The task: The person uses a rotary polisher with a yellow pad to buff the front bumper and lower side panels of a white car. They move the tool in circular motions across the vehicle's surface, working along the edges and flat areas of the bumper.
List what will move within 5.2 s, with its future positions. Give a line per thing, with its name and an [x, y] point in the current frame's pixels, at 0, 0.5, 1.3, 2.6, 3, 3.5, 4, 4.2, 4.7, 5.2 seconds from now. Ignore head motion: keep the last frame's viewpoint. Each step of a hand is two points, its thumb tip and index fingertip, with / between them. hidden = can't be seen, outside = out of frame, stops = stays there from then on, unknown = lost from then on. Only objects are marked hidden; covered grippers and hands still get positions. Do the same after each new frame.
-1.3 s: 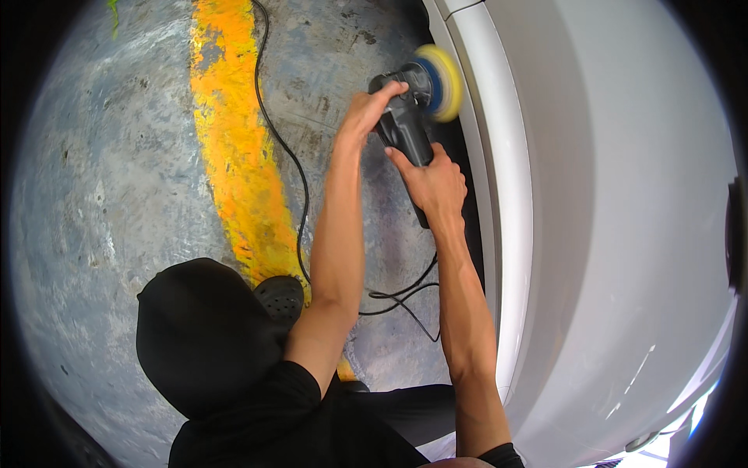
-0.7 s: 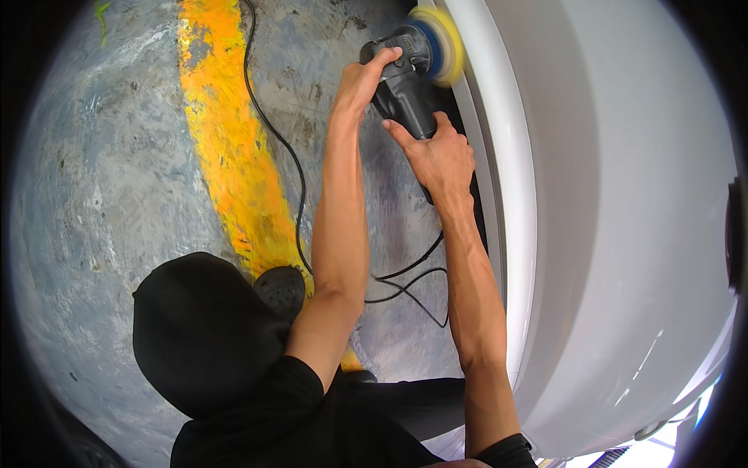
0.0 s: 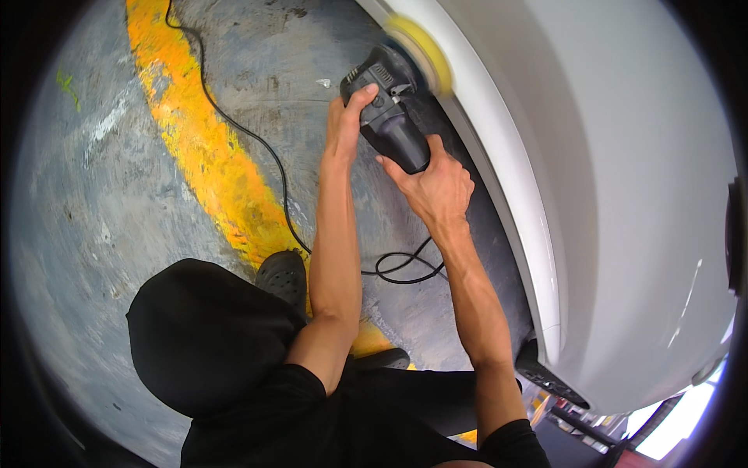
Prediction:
black corded polisher with yellow pad: [389, 103] [439, 197] [493, 305] [509, 342] [518, 346] [526, 358] [518, 347] [520, 349] [514, 341] [509, 320]
left hand: [367, 86]/[375, 90] [422, 186]/[427, 173] [489, 314]/[497, 295] [506, 362]/[506, 345] [514, 370]/[514, 355] [517, 377]/[527, 354] [511, 369]/[523, 345] [512, 372]/[525, 347] [508, 377]/[516, 338] [509, 357]/[509, 331]
right hand: [380, 164]/[428, 145] [438, 248]/[469, 232] [484, 331]/[507, 320] [491, 369]/[499, 352] [493, 373]/[494, 348] [506, 381]/[494, 359] [495, 370]/[490, 346] [494, 369]/[489, 347] [480, 357]/[479, 333] [474, 349]/[472, 323]

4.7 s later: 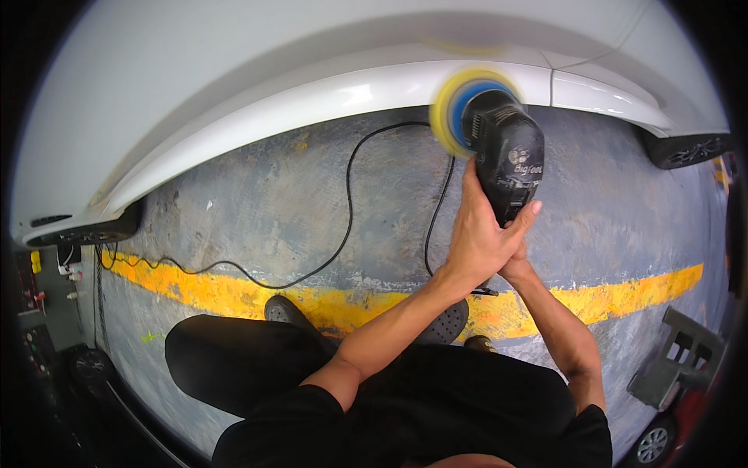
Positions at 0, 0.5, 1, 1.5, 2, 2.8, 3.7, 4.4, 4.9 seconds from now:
black corded polisher with yellow pad: [503, 154] [400, 158] [441, 160] [359, 169] [311, 180] [254, 190] [188, 207] [144, 223] [159, 221]
left hand: [537, 206]/[475, 153] [439, 192]/[401, 169] [468, 201]/[425, 168] [388, 192]/[357, 176] [324, 199]/[309, 188] [253, 203]/[253, 196] [179, 215]/[191, 206] [139, 232]/[151, 216] [155, 231]/[168, 213]
right hand: [499, 221]/[485, 195] [418, 231]/[412, 205] [445, 233]/[443, 201] [381, 235]/[382, 208] [341, 243]/[347, 211] [281, 242]/[295, 212] [213, 240]/[226, 218] [155, 245]/[176, 226] [172, 247]/[196, 225]

